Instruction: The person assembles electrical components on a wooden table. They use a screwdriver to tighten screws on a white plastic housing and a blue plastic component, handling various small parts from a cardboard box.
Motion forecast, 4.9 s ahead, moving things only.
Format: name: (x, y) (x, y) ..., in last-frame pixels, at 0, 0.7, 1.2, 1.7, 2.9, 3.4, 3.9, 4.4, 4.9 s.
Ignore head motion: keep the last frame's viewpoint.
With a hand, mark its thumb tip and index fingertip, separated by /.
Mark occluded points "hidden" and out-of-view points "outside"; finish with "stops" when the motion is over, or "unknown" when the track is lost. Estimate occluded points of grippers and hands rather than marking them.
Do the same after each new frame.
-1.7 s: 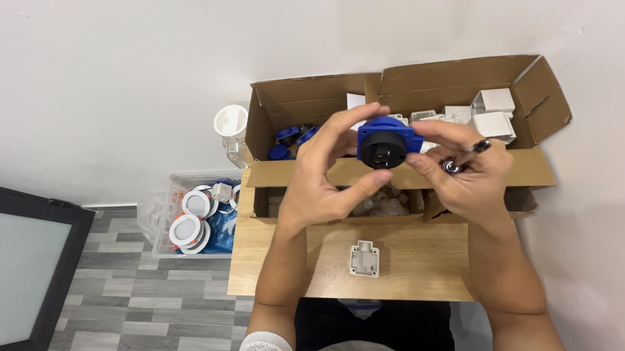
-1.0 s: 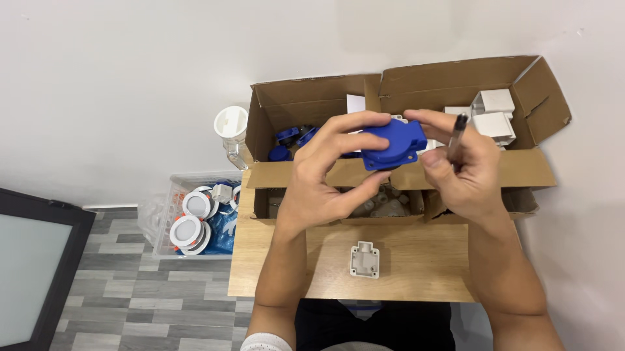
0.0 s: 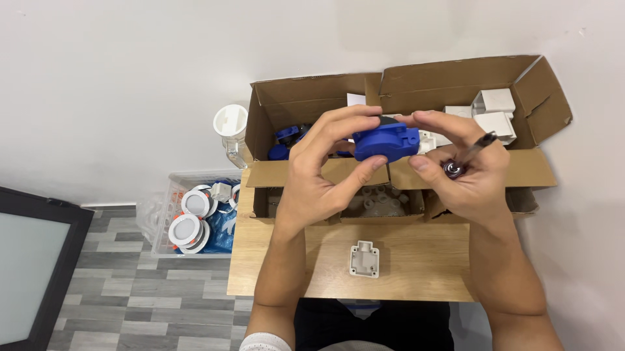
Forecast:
blue and black socket insert: (387, 139) (378, 139) (311, 106) (298, 116) (315, 138) stops
white plastic housing: (364, 260) (364, 260) (364, 260) (357, 262) (395, 171) (382, 175) (375, 181) (373, 181) (374, 186)
orange-handled screwdriver: (455, 168) (448, 169) (389, 230) (368, 247) (444, 194) (451, 201) (448, 208) (445, 209) (444, 218)
left hand: (383, 159)/(377, 125) (379, 160)/(374, 111) (324, 120)/(315, 92) (318, 134)/(295, 109) (393, 178)/(400, 128) (362, 184)/(382, 129) (350, 188)/(379, 135) (348, 189)/(377, 135) (345, 186)/(382, 140)
right hand: (416, 156)/(421, 117) (402, 158)/(412, 127) (363, 250)/(349, 221) (359, 277)/(358, 252) (392, 207)/(411, 148) (397, 195)/(422, 153) (394, 201)/(414, 165) (394, 198)/(412, 165) (391, 213)/(413, 178)

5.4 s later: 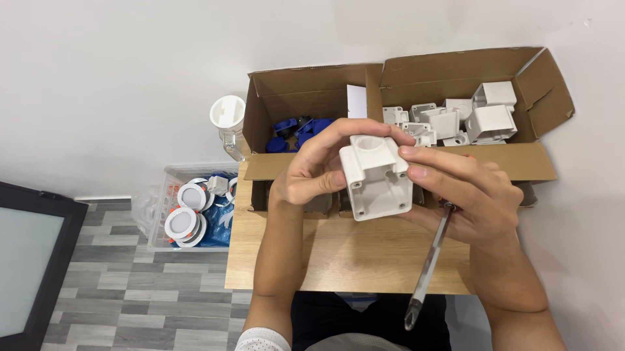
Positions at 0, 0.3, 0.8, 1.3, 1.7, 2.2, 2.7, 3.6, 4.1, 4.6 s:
white plastic housing: (376, 177) (376, 178) (375, 178) (376, 175) (377, 173) (377, 170) (378, 158) (378, 142) stops
orange-handled screwdriver: (446, 212) (448, 212) (445, 218) (437, 219) (437, 217) (436, 215) (454, 198) (444, 176) (444, 171) (437, 168)
left hand: (347, 173)/(384, 132) (347, 174)/(384, 132) (346, 177)/(383, 132) (346, 177)/(383, 129) (347, 178)/(381, 126) (349, 175)/(381, 124) (351, 167)/(374, 112) (360, 158)/(370, 107) stops
right hand: (395, 202)/(415, 169) (393, 203)/(419, 174) (393, 203)/(415, 181) (399, 195)/(406, 186) (401, 192)/(406, 181) (401, 190)/(406, 178) (400, 192)/(406, 172) (394, 174)/(387, 175) stops

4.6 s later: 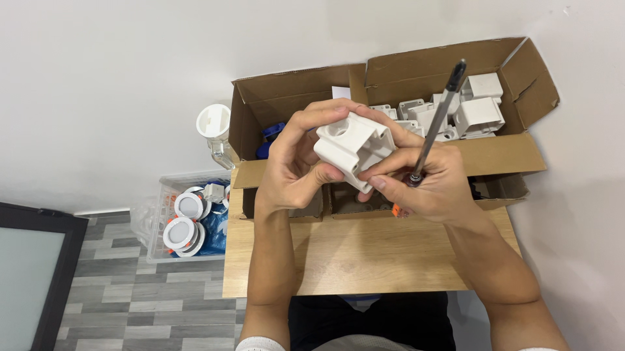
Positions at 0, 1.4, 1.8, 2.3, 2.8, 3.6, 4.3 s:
white plastic housing: (354, 150) (375, 146) (387, 145) (356, 156) (359, 154) (373, 156) (408, 158)
orange-handled screwdriver: (417, 174) (420, 172) (451, 158) (437, 152) (434, 147) (435, 151) (433, 157)
left hand: (339, 170)/(342, 117) (336, 164)/(339, 111) (351, 174)/(327, 106) (367, 168)/(341, 126) (374, 162)/(359, 117) (364, 172)/(357, 109) (377, 177)/(364, 116)
right hand: (372, 180)/(364, 182) (380, 172)/(365, 178) (406, 155)/(402, 153) (398, 144)/(392, 120) (389, 151)/(395, 109) (385, 159)/(390, 104) (395, 157)/(394, 100)

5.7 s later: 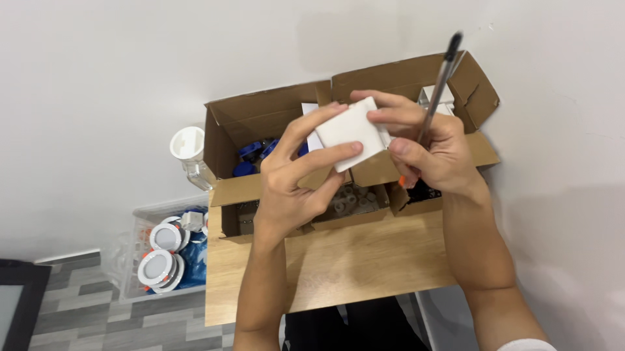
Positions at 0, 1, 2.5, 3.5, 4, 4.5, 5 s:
white plastic housing: (353, 134) (414, 83) (378, 119) stops
orange-handled screwdriver: (423, 135) (449, 88) (350, 247) (392, 249) stops
assembled white and blue socket box: hidden hidden hidden hidden (244, 254) (243, 255) (230, 261)
left hand: (342, 159)/(357, 148) (350, 158)/(344, 145) outside (210, 240)/(189, 234) (243, 233)/(231, 225) (245, 261)/(236, 246) (235, 261)/(232, 261)
right hand: (394, 140)/(372, 120) (430, 102)/(425, 92) (350, 251)/(329, 246) (378, 237)/(370, 236) (377, 241)/(375, 234) (378, 245)/(380, 237) (378, 249)/(378, 240)

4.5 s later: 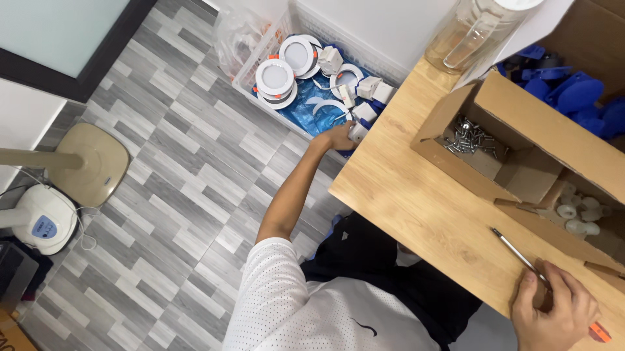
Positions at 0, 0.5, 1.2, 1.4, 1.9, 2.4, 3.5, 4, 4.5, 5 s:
assembled white and blue socket box: (355, 136) (358, 138) (364, 146) (424, 212) (494, 286) (503, 292) (501, 293) (506, 296) (498, 291) (497, 290)
small white threaded cap: hidden hidden hidden hidden (502, 285) (514, 292) hidden hidden hidden hidden
left hand: (359, 145)/(355, 122) (354, 140)/(347, 134) (337, 135)/(369, 119) (433, 257)/(439, 185) (518, 323)/(530, 276) (514, 298)/(532, 292) (530, 319)/(542, 305) (534, 310)/(549, 305) (524, 301)/(538, 302) (518, 294)/(535, 309)
right hand: (535, 268)/(546, 265) (539, 275)/(550, 271) (565, 298)/(568, 296) (532, 300)/(550, 294) (483, 295)/(519, 280) (491, 297)/(528, 281) (488, 295)/(520, 284) (491, 295)/(525, 281) stops

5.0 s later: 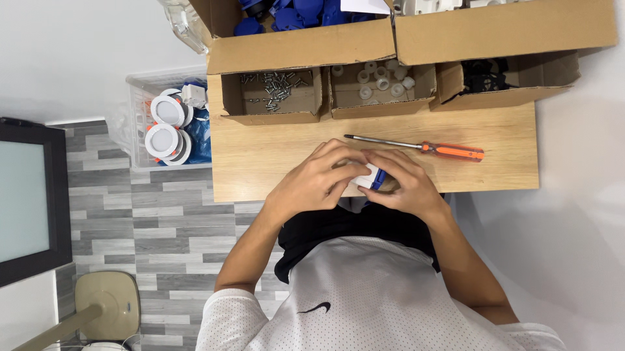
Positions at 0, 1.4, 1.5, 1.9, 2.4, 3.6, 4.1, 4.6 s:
left hand: (354, 172)/(369, 174) (325, 152)/(323, 137) (309, 151)/(323, 136) (320, 151)/(318, 141) (294, 142)/(311, 133) (317, 156)/(317, 146) (318, 148)/(323, 137) (324, 146)/(318, 130)

